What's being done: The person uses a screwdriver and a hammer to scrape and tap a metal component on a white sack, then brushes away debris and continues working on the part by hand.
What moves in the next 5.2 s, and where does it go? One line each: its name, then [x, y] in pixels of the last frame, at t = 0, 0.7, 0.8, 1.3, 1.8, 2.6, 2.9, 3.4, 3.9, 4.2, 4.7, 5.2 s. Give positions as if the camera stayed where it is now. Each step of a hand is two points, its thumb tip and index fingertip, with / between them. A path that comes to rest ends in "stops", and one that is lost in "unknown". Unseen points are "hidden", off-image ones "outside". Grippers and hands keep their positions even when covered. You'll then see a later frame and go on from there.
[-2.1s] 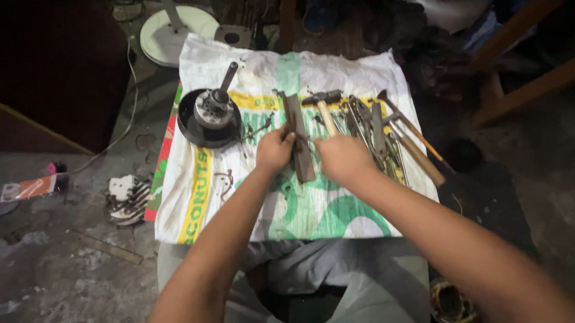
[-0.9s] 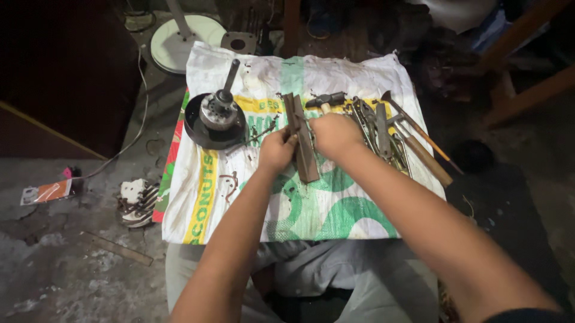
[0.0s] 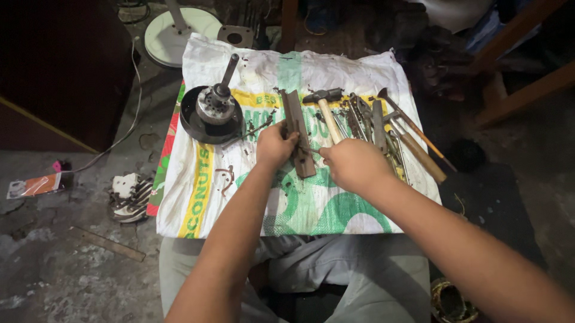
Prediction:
green-handled screwdriver: [329, 155] [317, 136] [327, 157] [331, 170] [335, 184] [324, 171] [323, 176] [324, 167] [317, 146] [314, 136] [331, 125] [330, 135]
right hand: [332, 165]/[324, 157] [321, 144]/[316, 141] [332, 168]/[323, 159] [310, 126]/[311, 126] [340, 194]/[325, 178] [330, 180]/[323, 172] [327, 183]/[327, 182] [352, 155]/[338, 176] [286, 108]/[285, 120] [319, 122]/[314, 136] [366, 112]/[355, 128] [360, 119]/[349, 137]

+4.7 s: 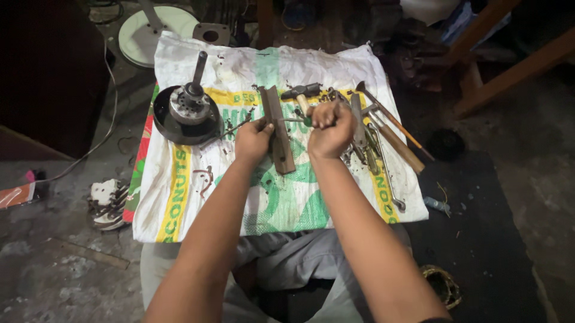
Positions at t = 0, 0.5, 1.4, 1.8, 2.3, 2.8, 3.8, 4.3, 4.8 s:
green-handled screwdriver: [308, 121] [306, 131] [305, 132] [306, 139] [309, 141] [311, 136] [298, 147] [304, 139] [300, 128]
left hand: [271, 126]/[264, 120] [273, 126]/[267, 120] [272, 125]/[266, 119] [278, 129]/[264, 118] [279, 130]/[269, 120] [284, 133]/[267, 121] [275, 130]/[269, 119] stops
right hand: [341, 107]/[332, 123] [335, 114]/[326, 132] [334, 112]/[326, 130] [337, 121]/[328, 139] [343, 123]/[334, 139] [341, 118]/[333, 138] [307, 131]/[304, 148] [323, 117]/[320, 135] [317, 103]/[311, 113]

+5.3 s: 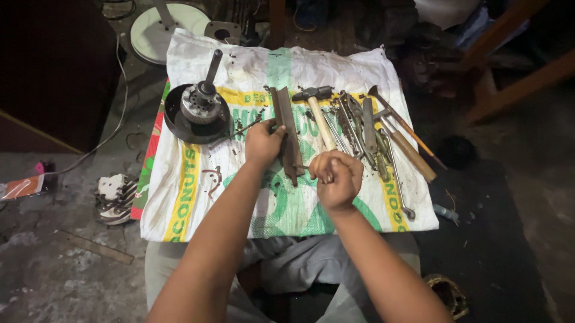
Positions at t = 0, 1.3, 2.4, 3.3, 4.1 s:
green-handled screwdriver: [317, 170] [302, 100] [322, 155] [317, 143] [369, 130]
left hand: [283, 128]/[277, 122] [282, 131]/[279, 124] [294, 140]/[278, 122] stops
right hand: [336, 163]/[325, 168] [316, 81]/[310, 95] [347, 136]/[341, 154] [339, 111]/[334, 127] [415, 120]/[400, 128]

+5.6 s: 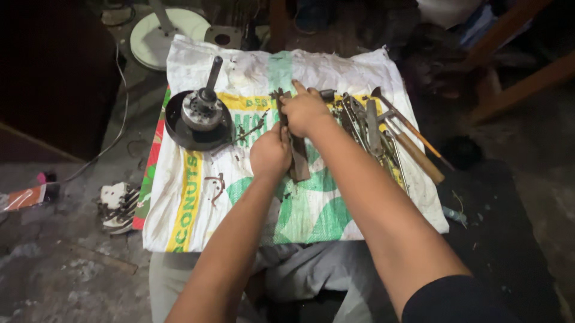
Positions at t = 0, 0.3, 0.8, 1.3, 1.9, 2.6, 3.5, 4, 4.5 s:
right hand: [291, 125]/[283, 110] [317, 170]/[301, 157] [299, 171]/[293, 155] [287, 135]/[284, 115] [287, 192]/[288, 152] [290, 137]/[288, 108] [283, 125]/[277, 105] [314, 191]/[295, 167] [299, 141]/[282, 117]

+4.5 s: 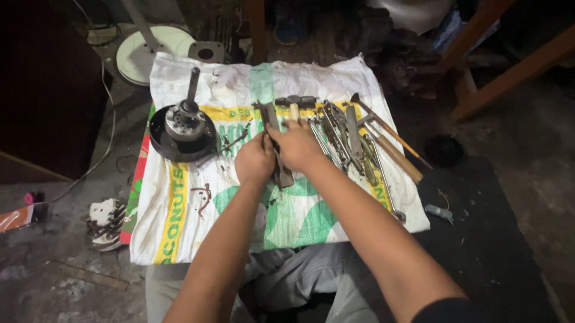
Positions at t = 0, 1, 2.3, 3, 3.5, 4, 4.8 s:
left hand: [268, 136]/[267, 134] [273, 148]/[266, 136] [266, 151]/[265, 140] [267, 148]/[263, 142] [271, 152]/[261, 131] [272, 154]/[262, 130] [274, 155]/[268, 146]
right hand: [286, 148]/[269, 126] [288, 187]/[283, 172] [272, 154]/[275, 143] [301, 170]/[298, 155] [291, 178]/[291, 158] [289, 169]/[284, 153] [285, 174]/[284, 162]

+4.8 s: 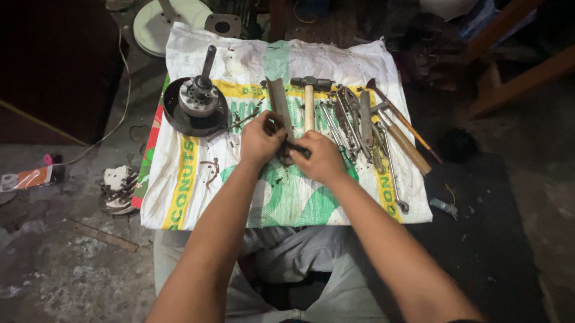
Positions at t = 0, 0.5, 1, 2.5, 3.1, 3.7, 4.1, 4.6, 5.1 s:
green-handled screwdriver: [341, 141] [342, 136] [315, 133] [315, 145] [315, 139] [319, 139] [331, 137] [324, 123] [317, 111]
left hand: [283, 133]/[278, 123] [284, 132]/[278, 123] [284, 135]/[277, 124] [285, 127]/[270, 110] [285, 130]/[270, 112] [284, 136]/[271, 112] [283, 134]/[269, 110] [279, 133]/[268, 110] [279, 132]/[267, 104]
right hand: [292, 152]/[292, 140] [350, 147]/[357, 131] [324, 126]/[330, 113] [317, 145]/[331, 136] [318, 141]/[332, 130] [321, 140]/[336, 131] [336, 132]/[354, 123] [312, 131]/[315, 119] [288, 145]/[287, 137]

